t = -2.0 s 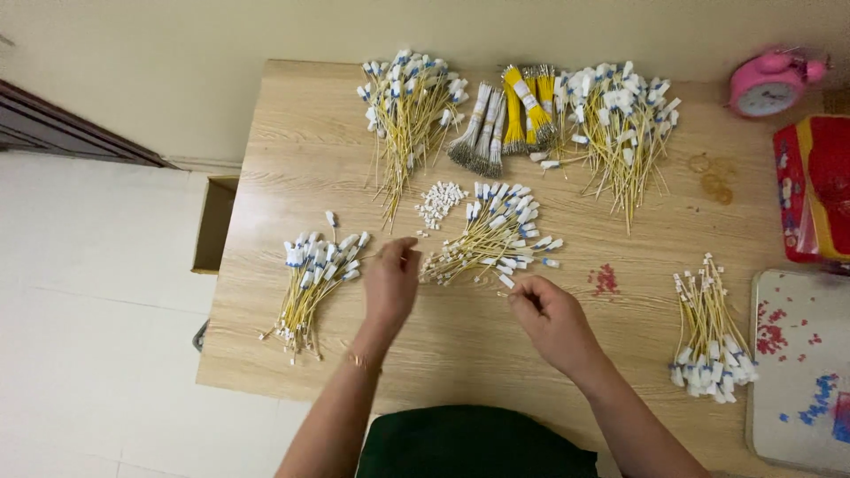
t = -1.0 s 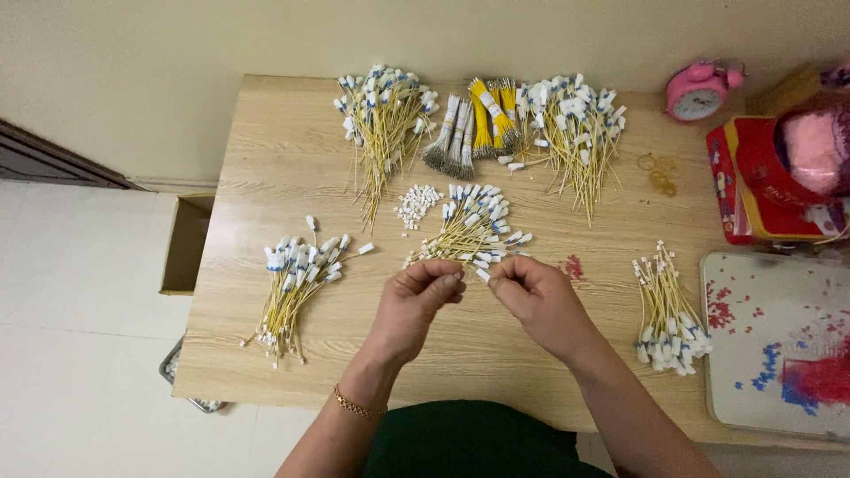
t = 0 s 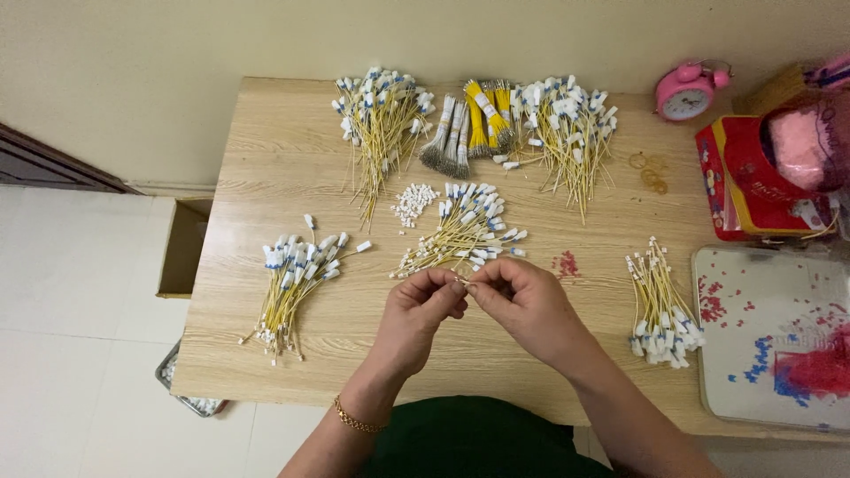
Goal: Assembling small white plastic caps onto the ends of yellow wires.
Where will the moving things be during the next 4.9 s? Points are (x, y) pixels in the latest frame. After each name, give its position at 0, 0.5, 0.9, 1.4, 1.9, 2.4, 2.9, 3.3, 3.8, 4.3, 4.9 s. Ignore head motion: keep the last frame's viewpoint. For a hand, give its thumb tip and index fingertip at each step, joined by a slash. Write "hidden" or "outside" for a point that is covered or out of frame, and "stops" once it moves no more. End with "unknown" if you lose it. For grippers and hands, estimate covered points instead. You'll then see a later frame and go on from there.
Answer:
yellow wire with white connector: (473, 283) (471, 278) (472, 277) (472, 275) (473, 281) (471, 282) (473, 284) (473, 287) (471, 288) (476, 335) (478, 319)
left hand: (461, 286)/(460, 283) (465, 284)/(463, 282) (461, 280)/(460, 279) (456, 280)/(457, 277) (453, 281)/(459, 274) (451, 281)/(458, 272) (454, 284)/(460, 275) (455, 289)/(463, 283) (453, 292)/(459, 285) (435, 330)/(436, 325) (441, 318)/(442, 314)
right hand: (475, 294)/(475, 291) (477, 281)/(477, 286) (475, 283)/(476, 285) (480, 278)/(480, 281) (477, 283)/(475, 288) (478, 286)/(477, 292) (479, 291)/(486, 302) (475, 296)/(485, 304) (475, 295)/(480, 300) (538, 303)/(537, 298) (520, 302)/(525, 302)

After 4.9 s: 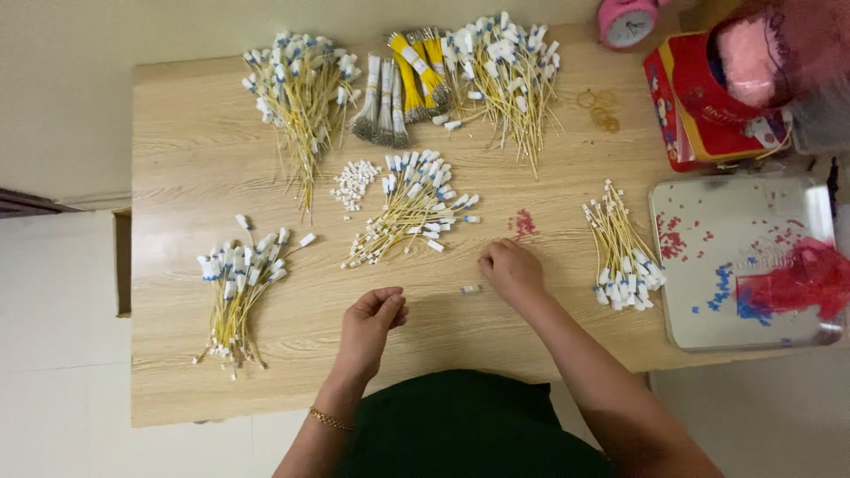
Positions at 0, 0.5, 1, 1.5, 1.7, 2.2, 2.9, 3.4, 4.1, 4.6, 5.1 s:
yellow wire with white connector: (438, 292) (414, 272) (403, 271) (401, 278) (403, 278) (404, 279) (407, 290) (428, 306) (439, 319) stops
yellow wire with white connector: hidden hidden hidden hidden hidden hidden hidden hidden (407, 244) (412, 256) (409, 268)
left hand: (398, 299)/(400, 293) (395, 282)/(393, 267) (389, 280)/(382, 261) (396, 284)/(388, 263) (396, 288)/(388, 264) (400, 289)/(390, 265) (403, 299)/(394, 271) (411, 319)/(407, 300) (410, 264)/(404, 262) (380, 275)/(379, 263) (389, 289)/(380, 271)
right hand: (483, 263)/(489, 263) (434, 267)/(428, 261) (411, 288)/(407, 274) (401, 284)/(401, 286) (405, 290)/(405, 284) (406, 289)/(405, 286) (419, 301)/(415, 294) (440, 296)/(438, 290) (517, 257)/(519, 251) (456, 272)/(460, 263) (411, 292)/(406, 282)

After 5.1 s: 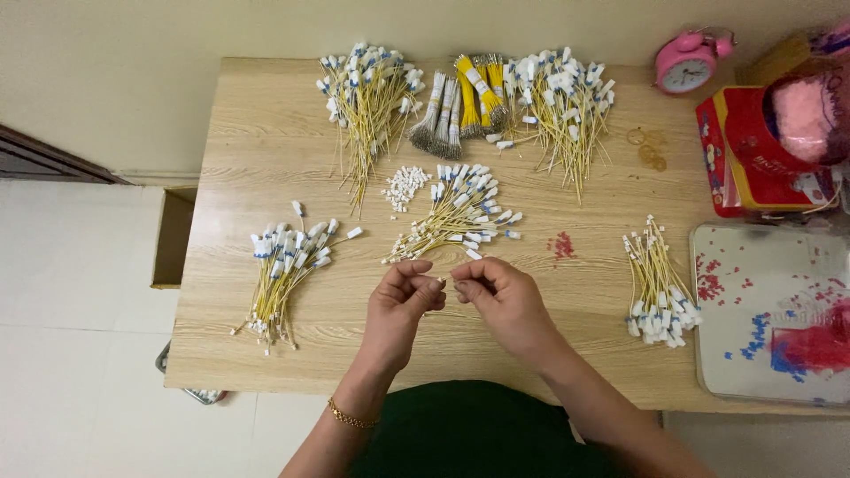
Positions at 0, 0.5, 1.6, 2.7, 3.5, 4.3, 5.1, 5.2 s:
yellow wire with white connector: (456, 267) (453, 280) (454, 292) (474, 315) stops
yellow wire with white connector: hidden hidden hidden (467, 240) (466, 255) (467, 264) (460, 282) (461, 283)
left hand: (436, 283)/(428, 265) (446, 290)/(437, 265) (449, 301)/(442, 274) (440, 249)/(435, 245) (432, 275)/(428, 259) (448, 288)/(438, 265) (454, 297)/(445, 269) (452, 296)/(444, 268)
right hand: (458, 286)/(455, 276) (449, 296)/(450, 288) (459, 304)/(457, 296) (577, 299)/(580, 293) (506, 280)/(510, 278) (465, 294)/(461, 284) (457, 295)/(456, 293) (460, 294)/(457, 295)

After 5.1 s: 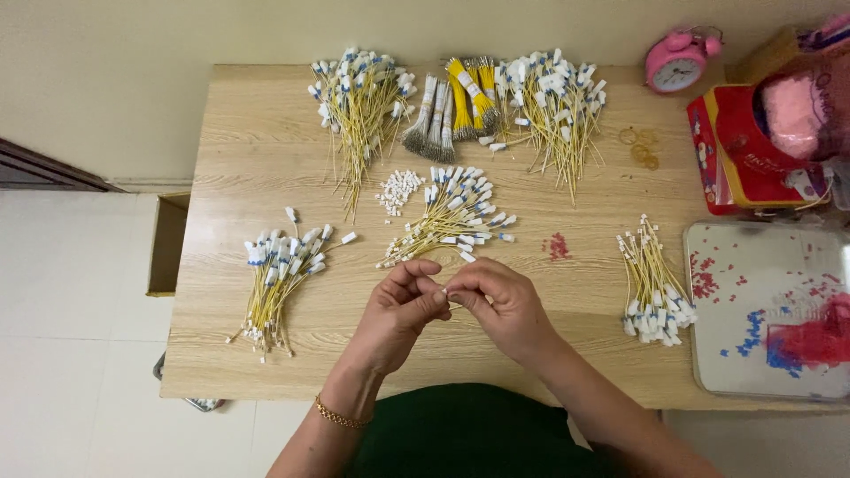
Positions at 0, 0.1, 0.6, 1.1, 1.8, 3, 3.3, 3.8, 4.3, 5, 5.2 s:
yellow wire with white connector: (450, 280) (450, 281) (458, 289) (468, 329) (463, 324) stops
yellow wire with white connector: hidden hidden hidden hidden (433, 237) (438, 264) (434, 277) (440, 280) (451, 284) (468, 319) (468, 319)
left hand: (446, 295)/(436, 267) (443, 294)/(436, 266) (452, 302)/(446, 275) (426, 331)/(426, 322) (424, 250)/(419, 241) (428, 280)/(422, 255) (430, 290)/(427, 264) (437, 292)/(433, 264) (445, 300)/(444, 273) (422, 270)/(418, 268) (424, 238)/(422, 231)
right hand: (448, 293)/(447, 291) (451, 292)/(448, 293) (461, 304)/(459, 294) (530, 277)/(526, 275) (539, 268)/(545, 268) (437, 281)/(435, 276) (440, 291)/(432, 290) (444, 291)/(443, 293) (450, 303)/(447, 295) (540, 260)/(545, 265) (545, 260)/(550, 264)

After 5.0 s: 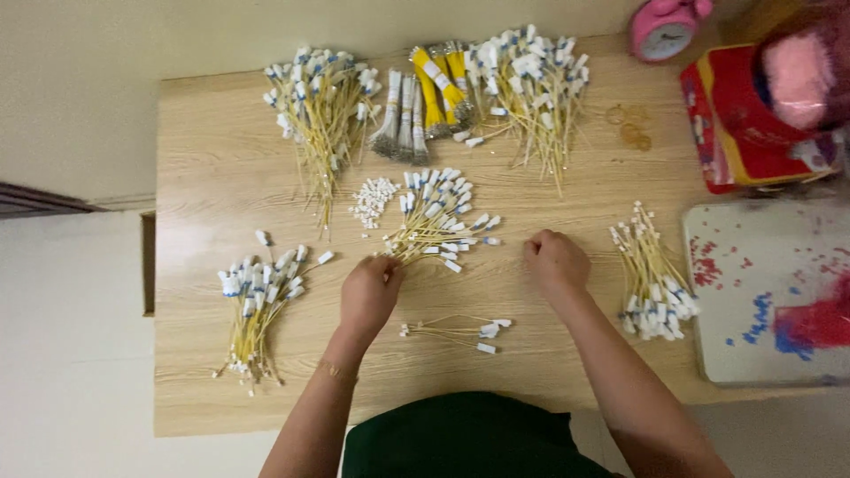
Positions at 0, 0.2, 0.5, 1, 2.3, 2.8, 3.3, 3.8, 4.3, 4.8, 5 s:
yellow wire with white connector: hidden (419, 229) (424, 226) (428, 236) (439, 295) (415, 305) (416, 310) (418, 318) (418, 318) (420, 326) (422, 334)
left hand: (401, 272)/(397, 270) (401, 237)/(399, 229) (405, 234)/(404, 228) (389, 257)/(389, 246) (410, 317)/(400, 286) (412, 313)/(403, 281) (417, 321)/(405, 284) (420, 325)/(412, 291) (409, 314)/(400, 273) (380, 336)/(383, 327) (381, 319)/(381, 310)
right hand: (527, 248)/(534, 252) (531, 249)/(538, 253) (517, 255)/(527, 251) (459, 275)/(452, 259) (408, 318)/(409, 314) (415, 314)/(414, 312) (429, 323)/(422, 317) (430, 326)/(425, 317) (424, 314)/(416, 304) (530, 266)/(536, 255) (528, 258)/(535, 252)

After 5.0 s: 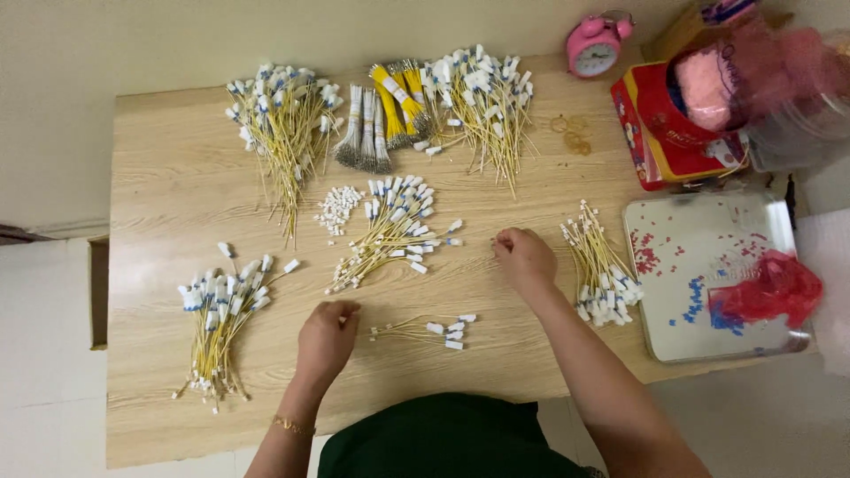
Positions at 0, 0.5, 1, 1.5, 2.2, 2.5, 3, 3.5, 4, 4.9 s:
yellow wire with white connector: hidden (389, 243) (394, 232) (413, 226) (441, 256) (438, 285) (450, 301) (415, 308) (413, 318) (416, 325)
left hand: (357, 319)/(356, 311) (375, 252)/(371, 243) (379, 239)/(375, 237) (377, 236)/(373, 229) (389, 295)/(385, 276) (420, 315)/(415, 303) (432, 337)/(425, 321) (413, 330)/(404, 315) (379, 333)/(379, 322) (377, 252)/(373, 248)
right hand: (495, 250)/(501, 243) (491, 243)/(498, 240) (483, 272)/(479, 264) (453, 298)/(452, 282) (413, 303)/(410, 295) (448, 325)/(447, 321) (470, 337)/(456, 334) (422, 342)/(421, 334) (492, 271)/(491, 261) (508, 278)/(513, 271)

